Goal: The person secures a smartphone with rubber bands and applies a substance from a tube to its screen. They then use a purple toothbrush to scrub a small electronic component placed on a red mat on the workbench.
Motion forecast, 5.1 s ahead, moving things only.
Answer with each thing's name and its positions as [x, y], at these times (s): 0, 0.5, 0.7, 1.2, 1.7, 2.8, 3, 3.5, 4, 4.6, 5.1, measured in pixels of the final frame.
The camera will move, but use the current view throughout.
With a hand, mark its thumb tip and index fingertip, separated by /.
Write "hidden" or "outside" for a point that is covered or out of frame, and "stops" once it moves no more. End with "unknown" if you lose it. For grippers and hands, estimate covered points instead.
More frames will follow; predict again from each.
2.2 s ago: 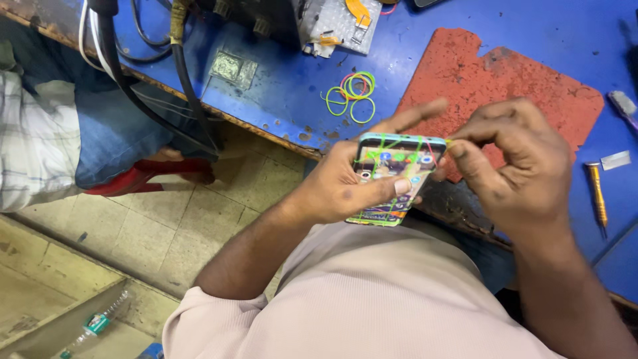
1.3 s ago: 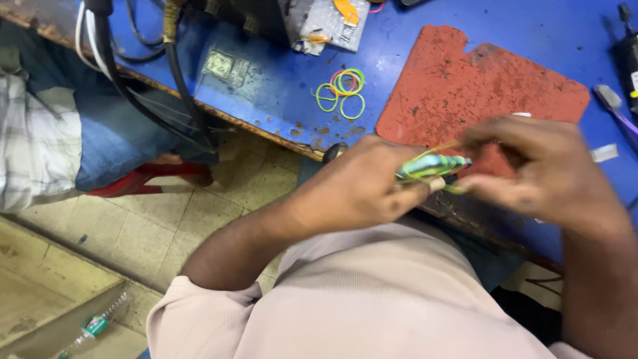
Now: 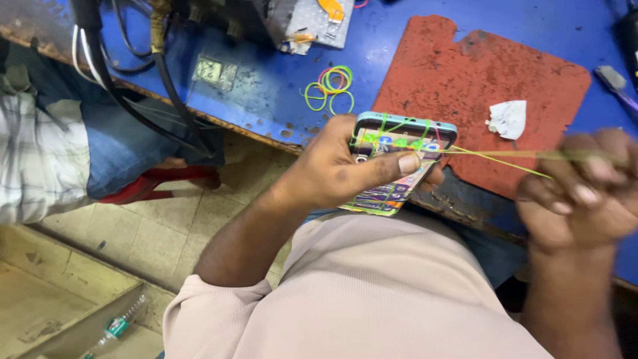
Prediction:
teal smartphone wrapped in rubber bands: [399, 165] [438, 171] [428, 173] [448, 179] [449, 167] [417, 191] [431, 186] [440, 114] [472, 125] [485, 124] [489, 127]
yellow rubber band: [498, 157] [430, 187] [492, 189] [501, 157] hidden hidden hidden hidden hidden hidden hidden
left hand: [417, 166]/[434, 152] [433, 188]/[441, 170] [437, 186]/[452, 171] [446, 196]/[466, 167] [458, 189]/[474, 147] [425, 135]/[465, 131] [430, 132]/[459, 125] [384, 29]/[472, 42] [449, 34]/[523, 51] [461, 47]/[514, 59] [500, 129]/[496, 49]
right hand: [622, 156]/[605, 185] [447, 189]/[481, 152] [547, 192]/[557, 210] [538, 178]/[521, 138] [497, 159]/[524, 144] [483, 169]/[487, 140] [491, 155]/[488, 125] [456, 197]/[453, 130] [453, 170]/[470, 134] [461, 173]/[481, 130] [469, 181]/[489, 129]

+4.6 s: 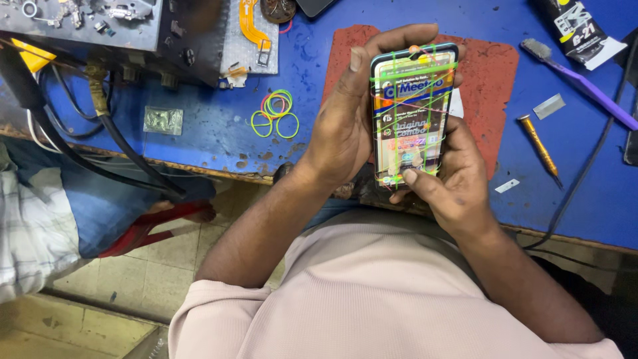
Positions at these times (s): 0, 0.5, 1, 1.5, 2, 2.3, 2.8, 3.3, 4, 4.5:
left hand: [349, 56]/[418, 49] [423, 122]/[397, 43] [397, 143]/[383, 40] [381, 133]/[392, 54] [388, 112]/[397, 53] [403, 105]/[393, 45] [379, 111]/[387, 43] [372, 101]/[385, 49] stops
right hand: [408, 168]/[420, 120] [417, 176]/[426, 118] [416, 173]/[424, 117] [412, 175]/[423, 121] [413, 174]/[424, 122] [412, 175]/[424, 123] [418, 176]/[423, 121] [410, 156]/[426, 112] [425, 159]/[426, 106] [420, 157]/[425, 111]

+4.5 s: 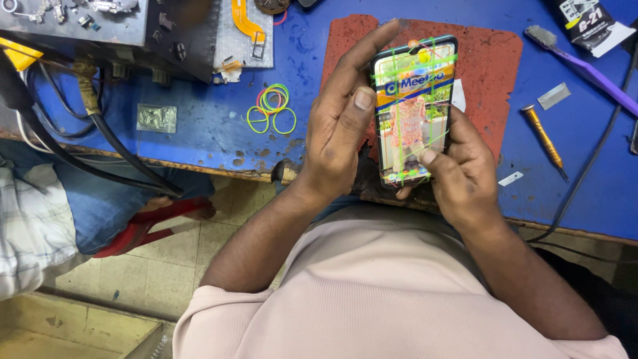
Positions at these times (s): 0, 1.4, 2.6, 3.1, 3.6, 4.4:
teal smartphone wrapped in rubber bands: [414, 112] [409, 111] [409, 117] [421, 119] [543, 115] [458, 87]
left hand: [364, 94]/[379, 42] [363, 85]/[375, 35] [362, 90]/[374, 41] [377, 97]/[393, 44] outside [422, 56]/[450, 25]
right hand: [418, 151]/[422, 102] [404, 180]/[423, 97] [418, 199]/[425, 103] [432, 157]/[413, 115] [549, 184]/[511, 98] [469, 125]/[495, 45]

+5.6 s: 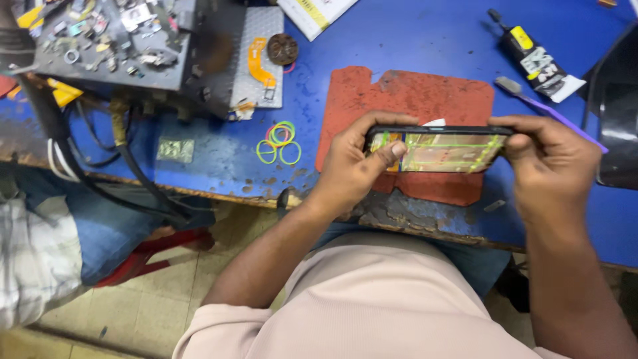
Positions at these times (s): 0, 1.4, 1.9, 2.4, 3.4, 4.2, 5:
teal smartphone wrapped in rubber bands: [439, 150] [509, 152] hidden hidden outside outside outside
small circuit board: hidden hidden hidden hidden [418, 117] [414, 146] [414, 145]
left hand: [404, 147]/[410, 125] [386, 169]/[395, 134] [415, 120]/[422, 99] outside [417, 133]/[430, 84] [402, 178]/[435, 125] [400, 170]/[435, 124]
right hand: [506, 134]/[499, 120] [479, 180]/[542, 140] unknown

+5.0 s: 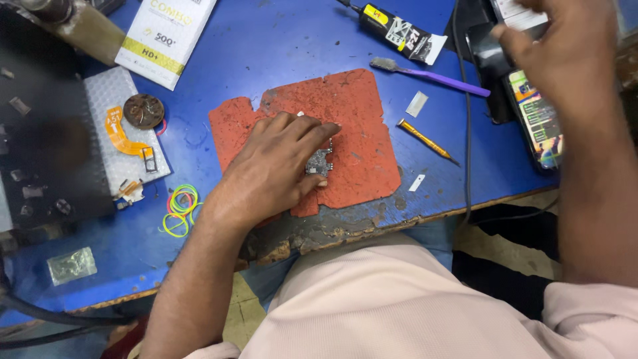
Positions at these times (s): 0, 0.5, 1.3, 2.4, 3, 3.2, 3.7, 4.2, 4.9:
purple toothbrush: [433, 77] [437, 58] [452, 77] stops
black smartphone with lit screen: [518, 14] [518, 14] [518, 14] [598, 26] [605, 26] [601, 28] [583, 17] [540, 18] [527, 19]
left hand: [320, 184]/[334, 127] [322, 189]/[325, 133] [328, 176]/[326, 137] [329, 178]/[327, 137] [329, 180]/[329, 138] [325, 179]/[328, 138] [322, 178]/[328, 135] [321, 182]/[327, 138] [321, 184]/[326, 141]
right hand: [494, 43]/[513, 19] [453, 73]/[468, 59] [511, 36]/[526, 23] [593, 56]/[594, 19] [582, 67]/[576, 47] [589, 57]/[573, 40] [590, 30]/[568, 8] outside/[524, 7] outside

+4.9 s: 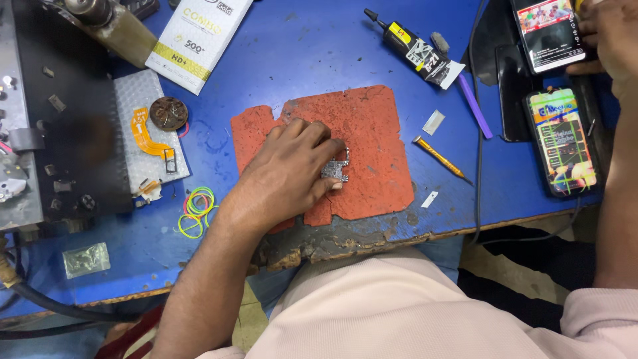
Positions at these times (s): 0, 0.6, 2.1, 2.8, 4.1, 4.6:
small circuit board: [336, 169] [331, 171] [344, 155] [347, 153] [345, 159] [347, 158]
purple toothbrush: [467, 92] [467, 92] [368, 120] [373, 118] [377, 121] [379, 118]
left hand: [333, 189]/[340, 146] [325, 163]/[328, 135] [326, 180]/[343, 132] stops
right hand: [591, 4]/[579, 9] [433, 159]/[443, 140] [379, 117]/[373, 115] [383, 120]/[378, 118] [382, 120]/[374, 110] [381, 117]/[376, 112]

